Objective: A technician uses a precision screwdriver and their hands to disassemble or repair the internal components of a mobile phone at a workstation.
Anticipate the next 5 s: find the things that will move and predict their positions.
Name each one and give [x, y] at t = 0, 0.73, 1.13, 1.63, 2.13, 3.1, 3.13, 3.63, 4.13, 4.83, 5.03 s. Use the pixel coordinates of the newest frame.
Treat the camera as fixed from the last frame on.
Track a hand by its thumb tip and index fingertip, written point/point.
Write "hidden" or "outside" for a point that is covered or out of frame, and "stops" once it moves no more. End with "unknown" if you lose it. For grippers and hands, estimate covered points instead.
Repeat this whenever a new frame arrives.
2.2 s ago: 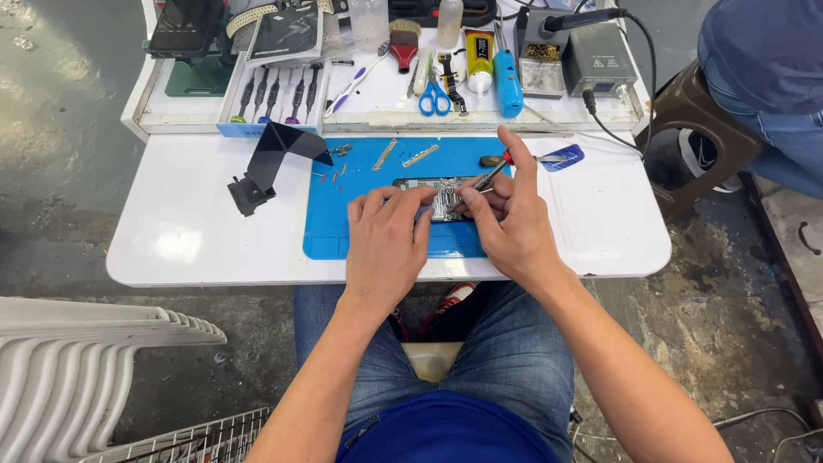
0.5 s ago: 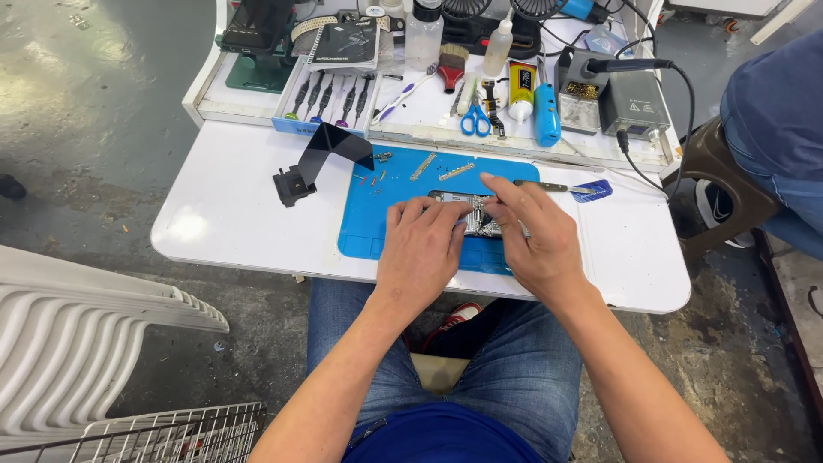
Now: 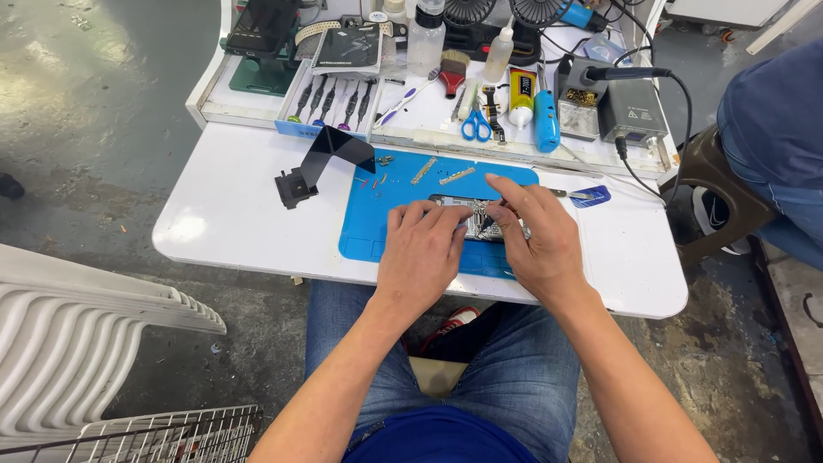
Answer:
precision screwdriver with red cap: [499, 207] [471, 156] [393, 155] [479, 160] [529, 203] [531, 207] [531, 206] [542, 200] [533, 199] [533, 207] [533, 208]
left hand: [463, 228]/[469, 214] [481, 254]/[456, 280] [468, 247]/[440, 282] [435, 213]/[430, 199] [481, 236]/[481, 228] [479, 236]/[478, 229] [479, 236]/[477, 229] [480, 241]/[476, 219] stops
right hand: [496, 207]/[489, 175] [453, 169]/[493, 102] [385, 171]/[397, 111] [459, 172]/[505, 110] [516, 205]/[570, 156] [514, 213]/[572, 162] [514, 213]/[572, 162] [525, 203]/[578, 154] [518, 206]/[560, 156] [520, 213]/[561, 163] [518, 214]/[557, 166]

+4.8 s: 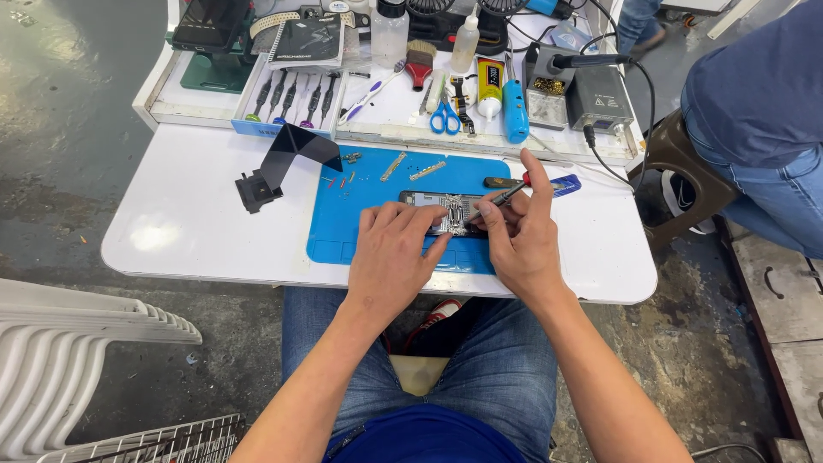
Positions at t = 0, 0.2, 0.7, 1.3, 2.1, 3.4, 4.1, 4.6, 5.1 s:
precision screwdriver with red cap: [502, 199] [501, 200] [489, 200] [477, 214] [380, 147] [498, 194] [500, 196] [500, 192] [488, 196]
left hand: [446, 235]/[445, 212] [445, 236]/[444, 211] [445, 237]/[442, 214] [448, 241]/[444, 220] [436, 248]/[432, 262] [448, 227]/[449, 218] [447, 226]/[449, 222] [436, 227]/[442, 211] [435, 227]/[440, 208]
right hand: [489, 205]/[527, 153] [487, 207]/[523, 156] [476, 206]/[477, 167] [482, 208]/[475, 170] [367, 164]/[389, 99] [483, 193]/[537, 146] [484, 198]/[542, 151] [488, 195]/[532, 144] [474, 205]/[512, 152]

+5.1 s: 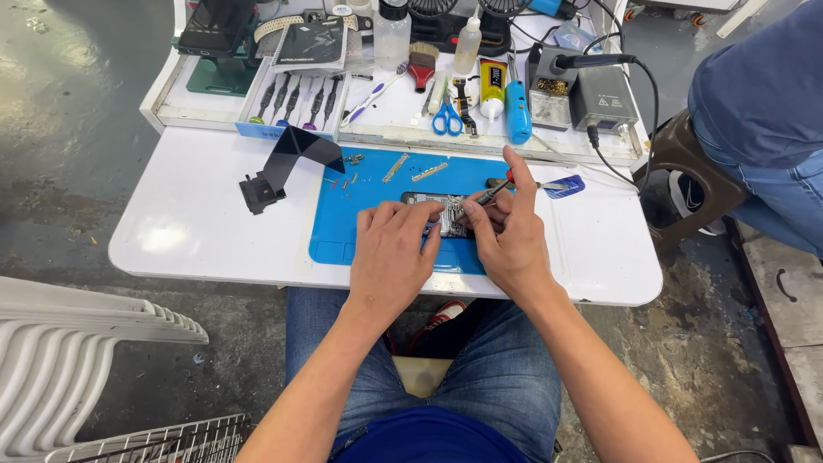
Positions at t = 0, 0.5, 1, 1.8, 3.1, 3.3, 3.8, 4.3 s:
precision screwdriver with red cap: [487, 197] [468, 193] [469, 192] [466, 200] [419, 154] [487, 184] [496, 196] [495, 199]
left hand: [436, 228]/[441, 208] [436, 227]/[439, 209] [434, 228]/[439, 210] [437, 225]/[435, 216] [392, 213]/[397, 204] [439, 231]/[440, 207] [446, 229]/[449, 221] [446, 229]/[446, 223]
right hand: [474, 205]/[511, 153] [458, 198]/[459, 157] [469, 191]/[455, 160] [455, 211]/[474, 157] [404, 164]/[442, 100] [472, 184]/[521, 134] [480, 194]/[535, 149] [478, 196]/[534, 149]

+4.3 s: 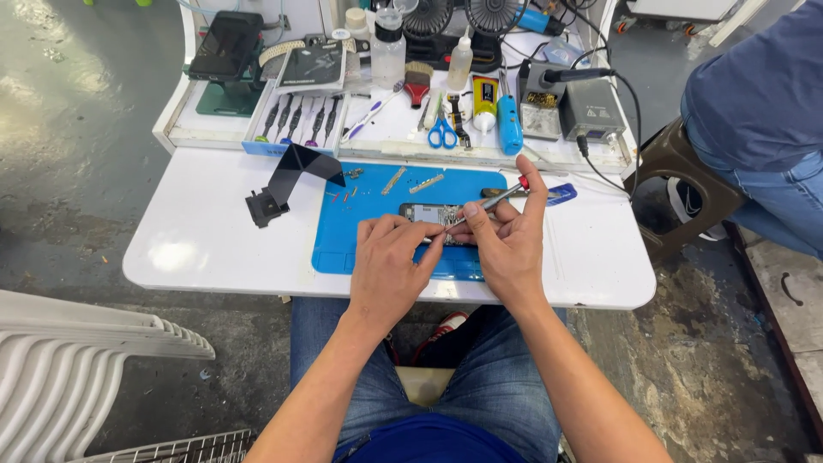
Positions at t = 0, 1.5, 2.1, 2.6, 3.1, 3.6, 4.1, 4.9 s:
precision screwdriver with red cap: [487, 207] [478, 211] [472, 208] [465, 176] [350, 170] [436, 175] [479, 198] [489, 202]
left hand: [441, 237]/[442, 231] [436, 239]/[437, 222] [436, 240]/[437, 223] [435, 243]/[429, 246] [426, 255]/[420, 274] [398, 225]/[395, 205] [441, 235]/[439, 223] [443, 237]/[444, 228]
right hand: [470, 204]/[522, 159] [474, 212]/[470, 178] [468, 208]/[460, 178] [451, 184]/[487, 130] [343, 185]/[354, 124] [423, 181]/[465, 123] [465, 197]/[513, 153] [474, 202]/[517, 157]

